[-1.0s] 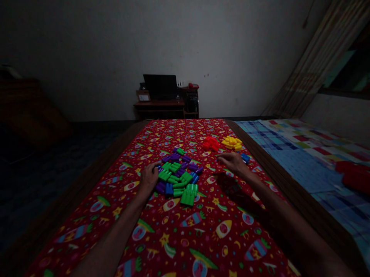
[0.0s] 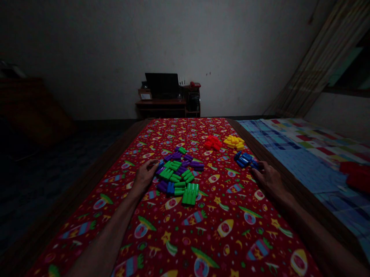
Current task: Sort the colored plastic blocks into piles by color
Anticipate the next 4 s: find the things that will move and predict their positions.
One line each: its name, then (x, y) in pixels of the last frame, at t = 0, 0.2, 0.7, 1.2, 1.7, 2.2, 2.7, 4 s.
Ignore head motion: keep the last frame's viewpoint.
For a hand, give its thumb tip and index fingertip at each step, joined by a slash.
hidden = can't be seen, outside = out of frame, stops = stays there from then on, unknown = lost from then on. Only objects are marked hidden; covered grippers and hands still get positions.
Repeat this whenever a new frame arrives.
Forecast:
blue plastic block: (160, 164) (159, 166) (195, 172) (252, 150) (247, 156) (247, 156) (247, 156) hidden
blue plastic block: (171, 189) (171, 189) (171, 189) (171, 189) (171, 189) (198, 174) (222, 162) hidden
left hand: (160, 164)/(159, 162) (156, 164)/(156, 161) (185, 166)/(183, 158) (172, 162)/(175, 155) (165, 174)/(165, 173) (172, 176)/(173, 177) (196, 183)/(197, 170) (146, 163)/(152, 161)
right hand: (252, 168)/(256, 163) (250, 169)/(252, 163) (209, 181)/(203, 168) (254, 151)/(249, 154) (256, 159)/(254, 161) (225, 165)/(220, 167) (222, 163)/(219, 157) (230, 154)/(228, 152)

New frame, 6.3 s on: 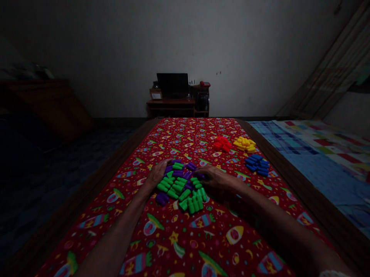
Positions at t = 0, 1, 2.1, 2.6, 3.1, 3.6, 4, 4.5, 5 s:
purple plastic block: (199, 175) (231, 166) stops
purple plastic block: (191, 167) (190, 167) (225, 159) (225, 159) (225, 159) (225, 159) (225, 159) hidden hidden
purple plastic block: (187, 175) (187, 175) (195, 170) (219, 162) (219, 164) (219, 164) (219, 164) hidden hidden
purple plastic block: (188, 185) (188, 185) (188, 185) (188, 185) (185, 184) (182, 182) (185, 168) (220, 160) (225, 159)
purple plastic block: hidden hidden hidden hidden (168, 169) (168, 169) (171, 165) (174, 160) (193, 165)
left hand: (167, 161)/(173, 162) (167, 161)/(172, 162) (167, 161)/(173, 163) (167, 162)/(172, 162) (168, 162)/(173, 163) (167, 162)/(173, 163) (180, 169)/(183, 167) (174, 162)/(174, 161) (191, 168)/(191, 170)
right hand: (202, 182)/(194, 176) (193, 170)/(189, 169) (199, 171)/(195, 171) (222, 157)/(220, 158) (184, 178)/(182, 177) (188, 188)/(189, 187) (185, 175)/(187, 175) (219, 160)/(221, 163) (193, 173)/(193, 173)

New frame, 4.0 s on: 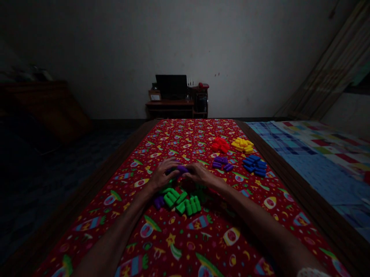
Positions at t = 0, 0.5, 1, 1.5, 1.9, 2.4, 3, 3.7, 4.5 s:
purple plastic block: (182, 169) (218, 161) (222, 160) hidden hidden hidden hidden hidden hidden
purple plastic block: (169, 167) (172, 161) (190, 166) (226, 159) hidden hidden hidden hidden hidden
purple plastic block: (175, 175) (175, 175) (175, 175) (175, 175) (175, 175) (196, 165) (231, 160) hidden hidden
purple plastic block: hidden hidden hidden hidden (176, 163) (175, 163) (178, 163) (192, 169) (221, 157)
left hand: (178, 170)/(180, 169) (171, 163)/(171, 163) (188, 169)/(189, 171) (169, 167)/(170, 161) (173, 171)/(175, 164) (171, 175)/(174, 168) (181, 171)/(180, 160) (193, 170)/(189, 163) (181, 164)/(181, 162)
right hand: (183, 176)/(184, 177) (216, 161)/(219, 164) (190, 174)/(190, 174) (226, 157)/(231, 158) (198, 165)/(199, 168) (196, 166)/(195, 167) (230, 162)/(227, 161) (199, 174)/(195, 173) (227, 156)/(221, 155)

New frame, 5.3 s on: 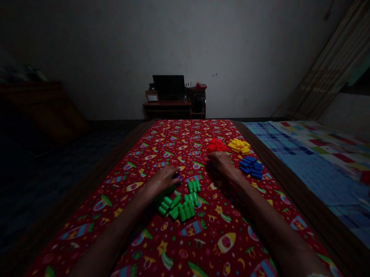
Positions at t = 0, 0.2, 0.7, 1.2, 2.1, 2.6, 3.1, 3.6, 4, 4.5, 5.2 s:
blue plastic block: hidden hidden hidden hidden hidden (162, 191) (162, 191) (162, 191) (162, 191) (162, 191) (168, 174)
purple plastic block: (177, 178) (178, 176) (198, 165) (213, 162) hidden hidden hidden hidden hidden hidden hidden
purple plastic block: hidden hidden hidden (152, 187) (173, 172) (214, 154) hidden hidden hidden hidden hidden
purple plastic block: (151, 207) (151, 207) (151, 207) (151, 207) hidden hidden (165, 162) (206, 165) (215, 168) hidden hidden
left hand: (180, 179)/(181, 172) (180, 179)/(183, 167) (187, 175)/(186, 164) (153, 195)/(155, 183) (179, 173)/(173, 161) (164, 178)/(164, 174) (169, 168)/(165, 156) (174, 166)/(174, 158) (165, 169)/(167, 162) (163, 172)/(166, 168) (172, 179)/(170, 172)

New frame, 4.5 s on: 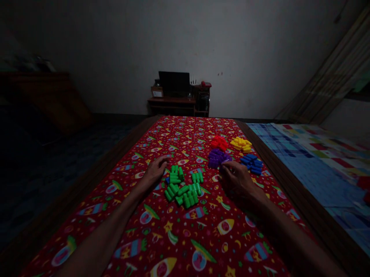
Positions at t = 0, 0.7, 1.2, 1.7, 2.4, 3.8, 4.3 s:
blue plastic block: (168, 181) (173, 164) (248, 162) (250, 158) (250, 158) (250, 158) hidden
green plastic block: (190, 199) (190, 199) (190, 199) (190, 199) (183, 203) hidden hidden
green plastic block: (197, 177) (197, 177) (197, 177) (197, 177) (186, 176) (241, 184) (242, 184)
left hand: (168, 163)/(171, 160) (177, 169)/(175, 163) (185, 166)/(185, 163) (178, 164)/(179, 163) (181, 167)/(186, 161) (172, 171)/(173, 162) (178, 176)/(186, 171)
right hand: (224, 168)/(219, 168) (188, 177)/(183, 166) (244, 161)/(242, 162) (251, 154)/(249, 156) (188, 180)/(186, 165) (247, 183)/(248, 189) (184, 190)/(178, 177)

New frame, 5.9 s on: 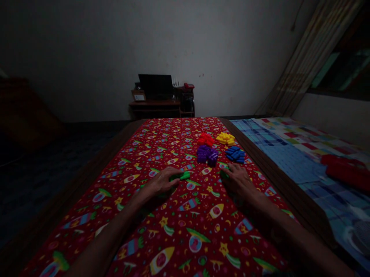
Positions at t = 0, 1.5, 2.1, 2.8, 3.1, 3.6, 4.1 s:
green plastic block: (184, 176) (237, 173) hidden hidden hidden hidden hidden
green plastic block: hidden (191, 183) (237, 174) hidden hidden hidden hidden
green plastic block: hidden (161, 180) (177, 181) (231, 176) (232, 180) stops
green plastic block: hidden hidden hidden (166, 183) (168, 180) (185, 174) (234, 170)
green plastic block: hidden hidden hidden (159, 192) (159, 192) (173, 185) (187, 179)
left hand: (180, 179)/(184, 174) (189, 185)/(192, 170) (175, 185)/(179, 178) (169, 175)/(168, 168) (165, 181)/(167, 177) (182, 176)/(184, 165) (185, 183)/(189, 179)
right hand: (225, 179)/(221, 171) (194, 187)/(188, 179) (234, 173)/(230, 171) (231, 173)/(228, 175) (231, 169)/(226, 169) (186, 184)/(180, 172) (234, 171)/(231, 170)

